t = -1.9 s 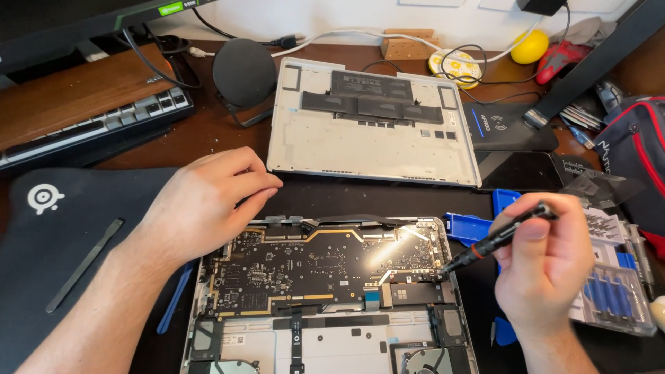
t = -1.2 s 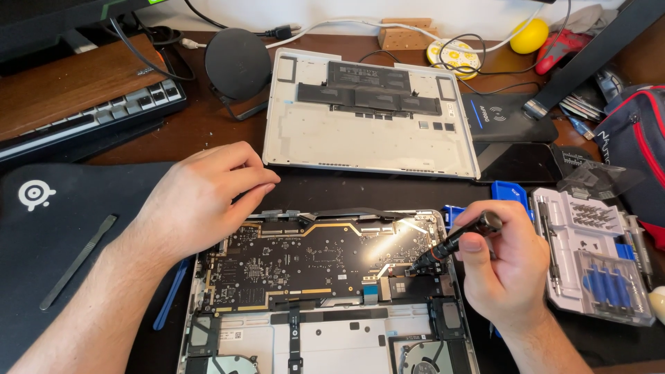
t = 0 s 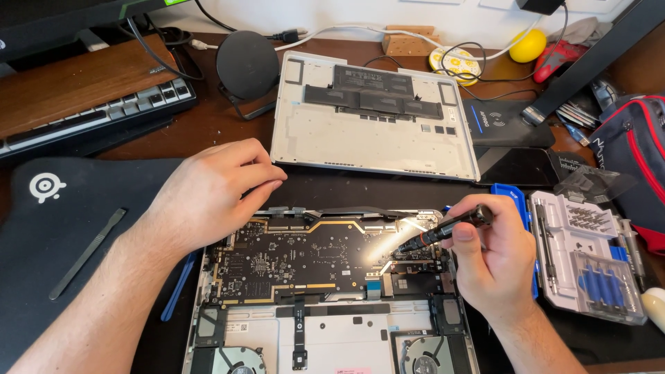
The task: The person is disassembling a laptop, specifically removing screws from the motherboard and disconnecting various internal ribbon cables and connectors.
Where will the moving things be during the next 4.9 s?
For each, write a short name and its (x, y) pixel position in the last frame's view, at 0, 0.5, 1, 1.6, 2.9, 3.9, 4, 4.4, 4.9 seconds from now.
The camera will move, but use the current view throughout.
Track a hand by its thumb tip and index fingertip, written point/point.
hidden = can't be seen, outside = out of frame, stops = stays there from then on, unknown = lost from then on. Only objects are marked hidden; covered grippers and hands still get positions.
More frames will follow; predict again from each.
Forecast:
black precision screwdriver with red rings: (436, 234) (418, 225) (413, 228) (406, 231) hidden hidden hidden (516, 223) (536, 280)
left hand: (277, 182)/(283, 179) (277, 182)/(283, 180) (273, 183)/(283, 179) (283, 185)/(291, 182) (386, 258)/(384, 243) (386, 253)/(388, 243) (384, 252)/(386, 244) (312, 181)/(316, 190) (200, 184)/(208, 187)
right hand: (463, 227)/(458, 212) (405, 222)/(441, 214) (364, 223)/(401, 222) (382, 247)/(391, 226) (405, 228)/(414, 220) (412, 227)/(407, 219) (418, 223)/(411, 209) (530, 214)/(520, 200) (568, 271)/(564, 267)

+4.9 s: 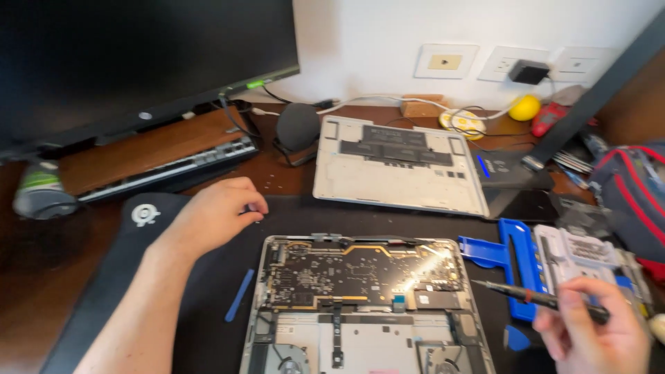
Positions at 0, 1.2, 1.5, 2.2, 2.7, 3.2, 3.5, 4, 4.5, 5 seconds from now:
black precision screwdriver with red rings: (540, 299) (490, 252) (488, 253) hidden hidden hidden hidden hidden hidden hidden
left hand: (257, 213)/(262, 217) (270, 203)/(271, 203) (272, 205)/(273, 206) (275, 202)/(276, 202) (438, 281)/(426, 273) (472, 269)/(467, 260) (468, 270)/(472, 258) (472, 271)/(470, 251) (489, 282)/(482, 259) (479, 284)/(466, 264)
right hand: (567, 290)/(564, 287) (512, 237)/(495, 242) (508, 235)/(495, 242) (469, 254)/(489, 252) (469, 240)/(464, 235) (445, 238)/(488, 244) (477, 254)/(477, 238) (460, 255)/(469, 242) (474, 253)/(474, 246) (478, 259)/(471, 247)

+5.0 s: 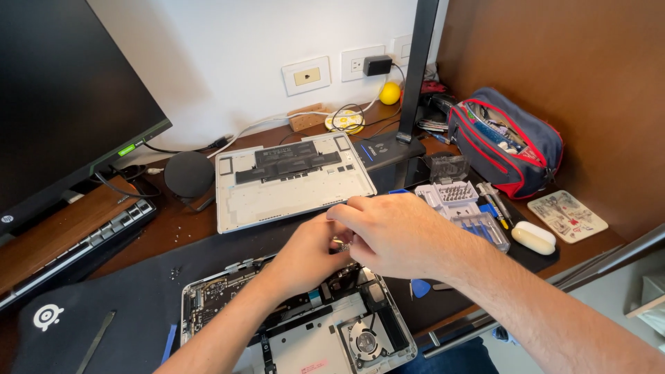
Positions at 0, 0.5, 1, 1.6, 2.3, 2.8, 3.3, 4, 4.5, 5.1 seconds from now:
black precision screwdriver with red rings: hidden hidden hidden (439, 238) (438, 239) (364, 211) (356, 219) (352, 220) (333, 226) hidden
left hand: (365, 256)/(356, 243) (357, 261)/(354, 258) (360, 261)/(356, 258) (197, 245)/(199, 252) (162, 248)/(176, 253) (276, 248)/(286, 241) (275, 254)/(275, 250) (276, 256)/(274, 250) (273, 253)/(273, 244) (335, 227)/(343, 220)
right hand: (353, 236)/(344, 229) (360, 230)/(351, 222) (372, 225)/(364, 215) (461, 224)/(456, 226) (450, 224)/(461, 215) (363, 196)/(366, 202) (357, 209)/(361, 210) (354, 211)/(359, 209) (320, 209)/(355, 210) (314, 209)/(339, 209)

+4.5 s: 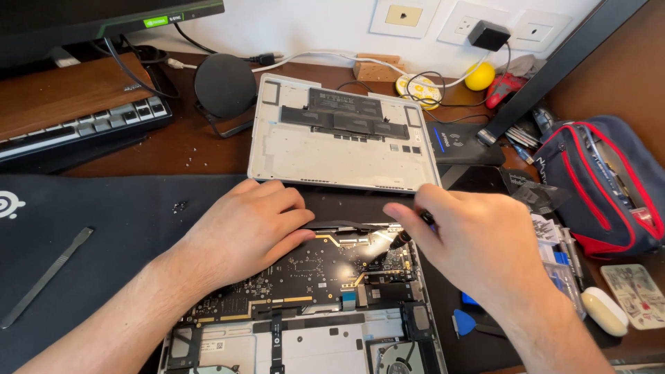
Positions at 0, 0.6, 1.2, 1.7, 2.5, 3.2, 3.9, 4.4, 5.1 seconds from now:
black precision screwdriver with red rings: (405, 235) hidden hidden hidden hidden hidden (493, 245) (507, 289) (527, 305)
left hand: (310, 235)/(310, 222) (404, 235)/(416, 229) (412, 240)/(417, 226) (407, 245)/(413, 233) (414, 252)/(429, 170) (386, 260)/(385, 248) (372, 235)/(368, 235) (158, 208)/(164, 209) (203, 196)/(213, 197)
right hand: (394, 207)/(442, 226) (398, 210)/(422, 217) (404, 214)/(425, 225) (398, 213)/(412, 223) (403, 219)/(413, 219) (427, 231)/(418, 223) (512, 230)/(506, 227) (564, 283)/(542, 288) (580, 296)/(563, 289)

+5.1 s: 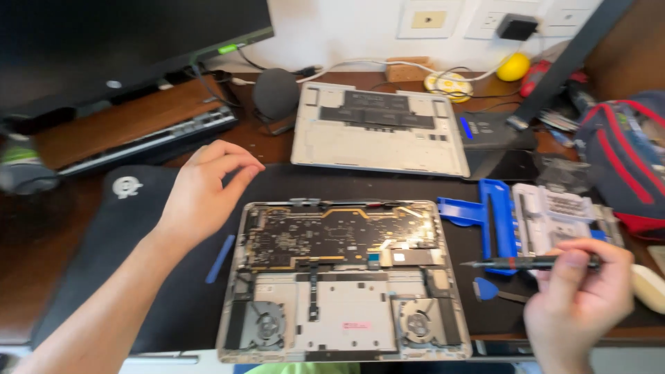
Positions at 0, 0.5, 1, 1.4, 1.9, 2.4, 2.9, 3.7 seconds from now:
black precision screwdriver with red rings: (532, 263) (501, 253) (478, 239) (457, 237) (453, 238) (469, 227) hidden hidden
left hand: (253, 168)/(261, 171) (435, 308)/(419, 273) (429, 306)/(416, 270) (430, 303)/(412, 272) (427, 258)/(421, 245) (392, 241)/(434, 248) (427, 233)/(451, 222) (434, 248)/(435, 253)
right hand: (579, 249)/(570, 248) (524, 238)/(524, 234) (498, 219)/(498, 220) (450, 220)/(478, 225) (460, 222)/(448, 216) (447, 230)/(456, 200) (461, 220)/(460, 215) (457, 230)/(464, 213)

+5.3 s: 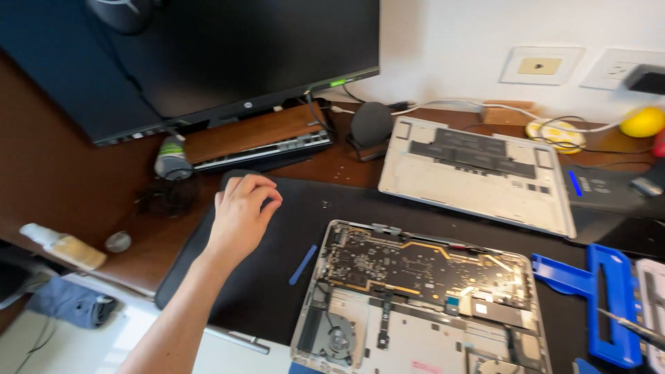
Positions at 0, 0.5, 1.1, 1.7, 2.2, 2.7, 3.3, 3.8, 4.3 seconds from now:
black precision screwdriver with red rings: hidden hidden outside outside (663, 368) (656, 367) (653, 367) (566, 337) (542, 306)
left hand: (280, 203)/(276, 205) (258, 203)/(258, 203) (476, 336)/(472, 319) (455, 321)/(486, 318) (481, 321)/(519, 316) (485, 318)/(501, 313) (483, 327)/(500, 315) (491, 320)/(503, 313) (479, 303)/(495, 307)

